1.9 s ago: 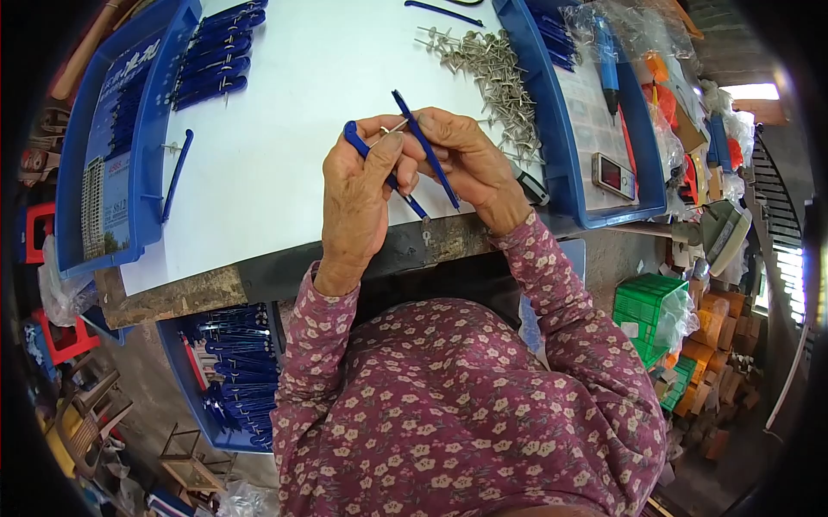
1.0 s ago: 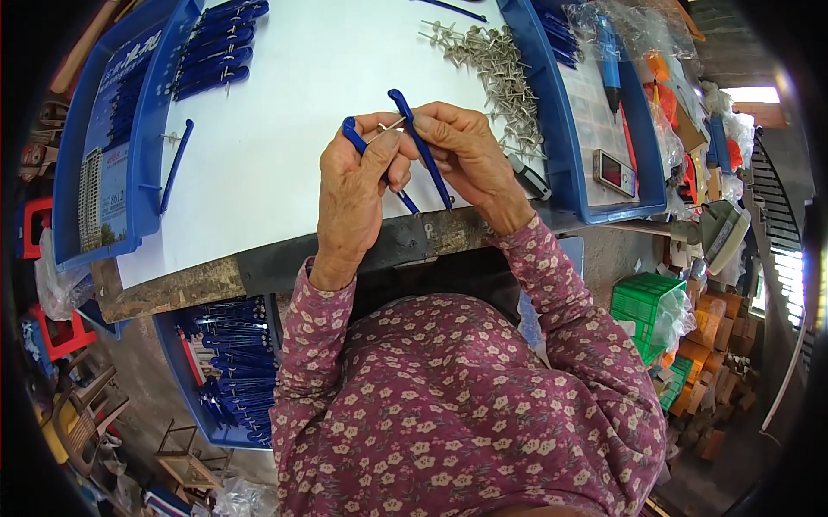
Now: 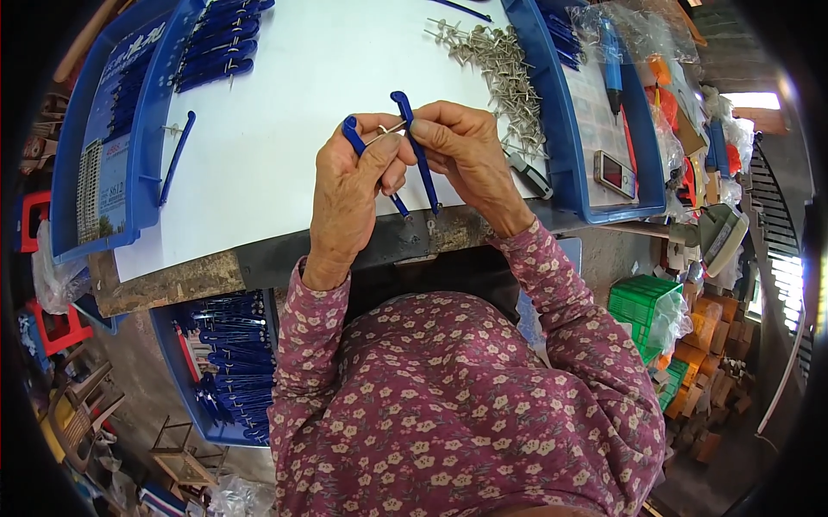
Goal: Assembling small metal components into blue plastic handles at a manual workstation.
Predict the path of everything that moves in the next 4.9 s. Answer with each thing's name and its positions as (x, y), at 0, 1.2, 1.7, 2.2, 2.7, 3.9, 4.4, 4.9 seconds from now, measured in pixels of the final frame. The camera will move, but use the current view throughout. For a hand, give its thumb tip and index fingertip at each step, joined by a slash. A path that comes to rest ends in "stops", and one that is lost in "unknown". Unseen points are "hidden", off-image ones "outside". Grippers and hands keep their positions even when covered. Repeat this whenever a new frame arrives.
blue plastic compass leg: (376, 167) (389, 161) (389, 155) (379, 132) (383, 146) (389, 163) (394, 131) (385, 124)
blue plastic compass leg: (418, 151) (440, 134) (442, 135) (447, 148) (446, 140) (440, 175) (463, 69) (390, 80)
metal threaded rod with thumbwheel: (387, 132) (417, 128) (412, 130) (405, 122) (399, 118) hidden (410, 126) hidden
left hand: (392, 134)/(399, 123) (405, 127)/(419, 122) (424, 133)/(423, 125) (428, 130)/(421, 116) (424, 119)/(425, 113) (421, 128)/(422, 132) (430, 123)/(424, 127) (404, 115)/(402, 115)
right hand: (419, 124)/(405, 126) (433, 133)/(433, 117) (438, 131)/(439, 120) (442, 117)/(428, 118) (443, 117)/(429, 96) (450, 138)/(432, 114) (443, 119)/(436, 113) (412, 93)/(415, 121)

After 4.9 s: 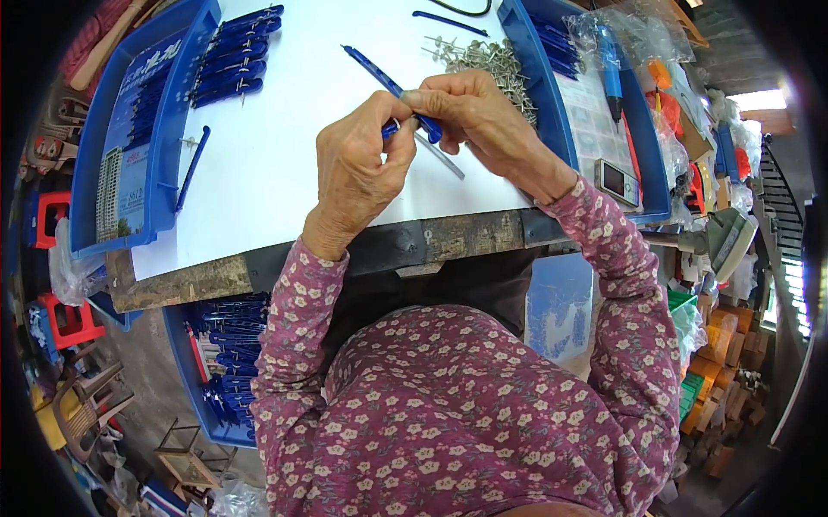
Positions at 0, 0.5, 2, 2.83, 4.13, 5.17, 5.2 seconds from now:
blue plastic compass leg: (388, 131) (361, 120) (348, 154) (346, 124) (331, 137) (364, 170) (364, 170)
blue plastic compass leg: (391, 88) (375, 89) (408, 157) (404, 112) (388, 124) (375, 159) (375, 159)
left hand: (406, 121)/(404, 122) (392, 115)/(383, 119) (378, 115)/(378, 121) (398, 121)/(392, 127) (371, 106)/(371, 104) (339, 141)/(337, 132) (339, 142)/(338, 133)
right hand: (411, 99)/(416, 127) (414, 109)/(392, 101) (406, 128)/(384, 93) (399, 82)/(395, 120) (404, 118)/(384, 163) (369, 190)/(393, 196) (370, 190)/(394, 197)

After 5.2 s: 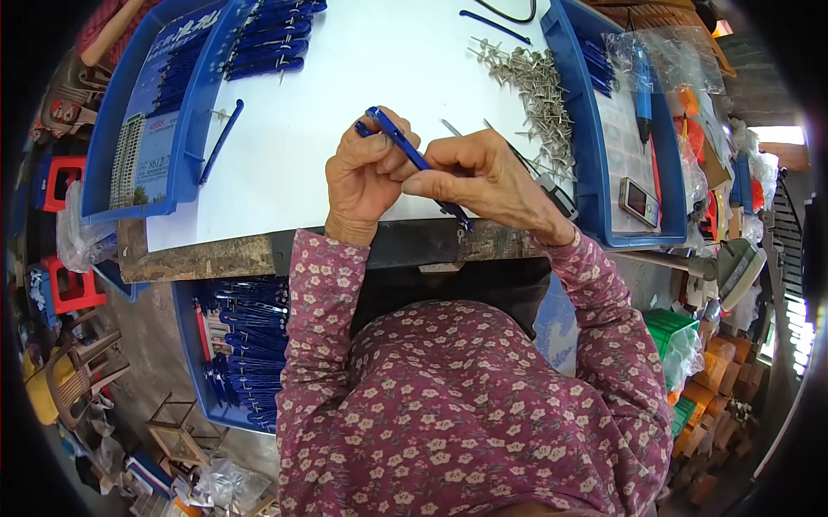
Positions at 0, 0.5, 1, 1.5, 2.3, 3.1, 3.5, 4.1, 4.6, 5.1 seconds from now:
blue plastic compass leg: (404, 168) (413, 178) (421, 168) (435, 158) (397, 151) (394, 156) (388, 144) (409, 173) (390, 161) (369, 148)
blue plastic compass leg: (417, 159) (431, 166) (468, 153) (473, 149) (473, 118) (440, 146) (417, 156) (433, 153) (417, 140) (391, 125)
metal threaded rod with thumbwheel: hidden hidden (427, 131) (444, 119) (421, 111) (397, 119) (391, 127) (403, 130) (376, 127) (349, 117)
left hand: (383, 138)/(382, 129) (393, 141)/(398, 133) (417, 134)/(437, 118) (435, 142)/(449, 109) (422, 111)/(429, 110) (394, 115)/(411, 111) (379, 121)/(395, 118) (390, 125)/(409, 120) (365, 125)/(378, 116) (339, 117)/(345, 107)
right hand: (410, 189)/(430, 197) (426, 181)/(448, 197) (453, 133)/(454, 158) (468, 123)/(458, 142) (519, 100)/(456, 140) (450, 162)/(434, 180) (414, 186)/(424, 211) (432, 175)/(451, 200) (425, 162)/(457, 168) (399, 142)/(430, 148)

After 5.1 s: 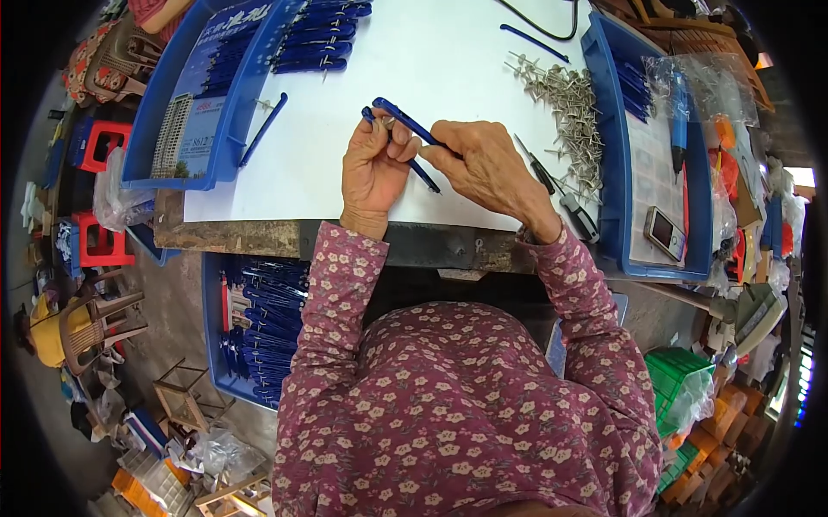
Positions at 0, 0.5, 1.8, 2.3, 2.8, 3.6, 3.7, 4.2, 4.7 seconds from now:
blue plastic compass leg: (402, 153) (404, 153) (439, 157) (425, 156) (424, 164) (432, 169) (432, 170) (433, 175) (444, 152)
blue plastic compass leg: (424, 133) (429, 135) (470, 143) (470, 146) (489, 104) (448, 151) (449, 151) (472, 171) (481, 169)
metal threaded rod with thumbwheel: (387, 121) (393, 121) (447, 119) (439, 121) (449, 139) (424, 133) (425, 132) (451, 145) (472, 135)
left hand: (377, 121)/(383, 113) (383, 120)/(394, 109) (445, 137)/(452, 109) (436, 127)/(449, 111) (450, 136)/(455, 132) (409, 127)/(426, 121) (410, 127)/(426, 122) (438, 138)/(452, 132) (465, 169)/(449, 137)
right hand: (430, 149)/(459, 158) (434, 154)/(460, 161) (461, 154)/(464, 171) (462, 158)/(470, 177) (518, 110)/(476, 140) (454, 182)/(454, 168) (454, 182)/(454, 168) (466, 164)/(468, 170) (483, 160)/(479, 162)

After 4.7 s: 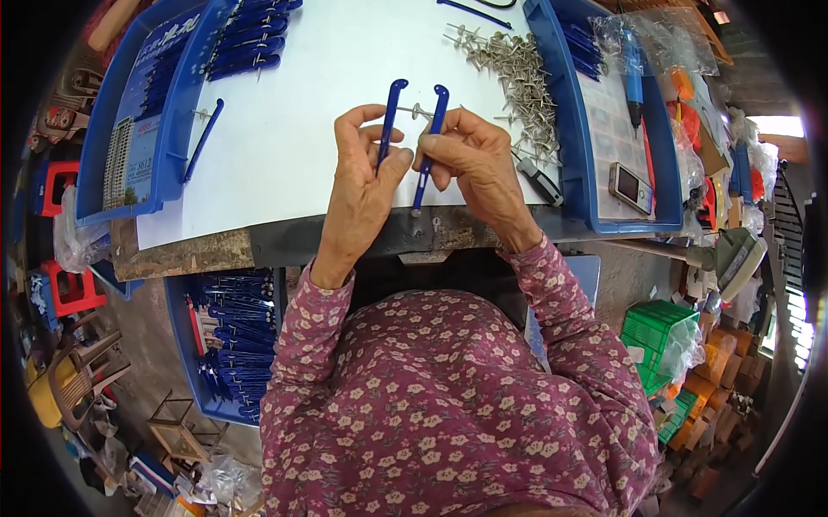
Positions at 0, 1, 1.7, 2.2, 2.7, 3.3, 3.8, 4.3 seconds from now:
blue plastic compass leg: (387, 133) (358, 206) (347, 213) (343, 212) (359, 213) (271, 240) (259, 235) (348, 221)
blue plastic compass leg: (430, 146) (373, 237) (358, 240) (355, 240) (369, 241) (281, 264) (268, 258) (353, 244)
metal threaded rod with thumbwheel: (415, 111) (381, 217) (384, 222) (384, 222) (398, 225) (303, 244) (291, 239) (381, 229)
left hand: (410, 147)/(390, 117) (353, 247)/(347, 238) (312, 245)/(321, 227) (316, 245)/(316, 235) (328, 241)/(327, 234) (244, 271)/(245, 262) (236, 271)/(236, 262) (307, 256)/(309, 242)
right hand: (430, 136)/(427, 139) (393, 241)/(366, 191) (396, 252)/(375, 197) (400, 254)/(382, 193) (416, 252)/(399, 195) (323, 271)/(307, 226) (311, 261)/(293, 223) (396, 249)/(380, 204)

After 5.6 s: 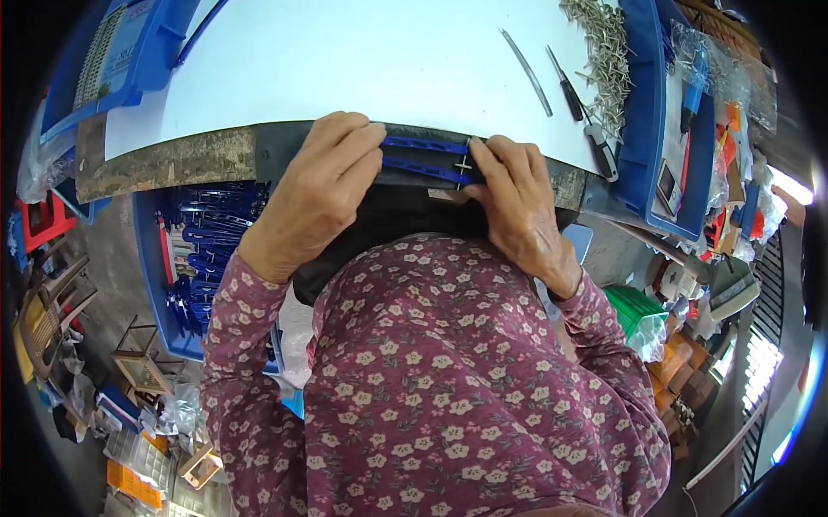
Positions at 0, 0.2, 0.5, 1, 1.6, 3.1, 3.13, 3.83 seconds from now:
blue plastic compass leg: (422, 143) (310, 133) (328, 140) (263, 139) (392, 136) (347, 142) (346, 142) (341, 164)
blue plastic compass leg: (422, 169) (310, 159) (330, 165) (266, 159) (392, 156) (345, 158) (345, 158) (346, 176)
metal threaded rod with thumbwheel: (463, 165) (349, 145) (373, 152) (402, 153) (437, 155) (386, 154) stops
left hand: (365, 170)/(373, 152) (251, 167)/(259, 152) (270, 173)/(274, 158) (216, 172)/(224, 158) (332, 156)/(338, 143) (283, 164)/(297, 139) (283, 165)/(297, 140) (297, 201)/(307, 165)
right hand: (471, 188)/(472, 142) (375, 167)/(362, 130) (397, 170)/(387, 133) (335, 155)/(324, 135) (452, 169)/(445, 136) (401, 165)/(395, 138) stops

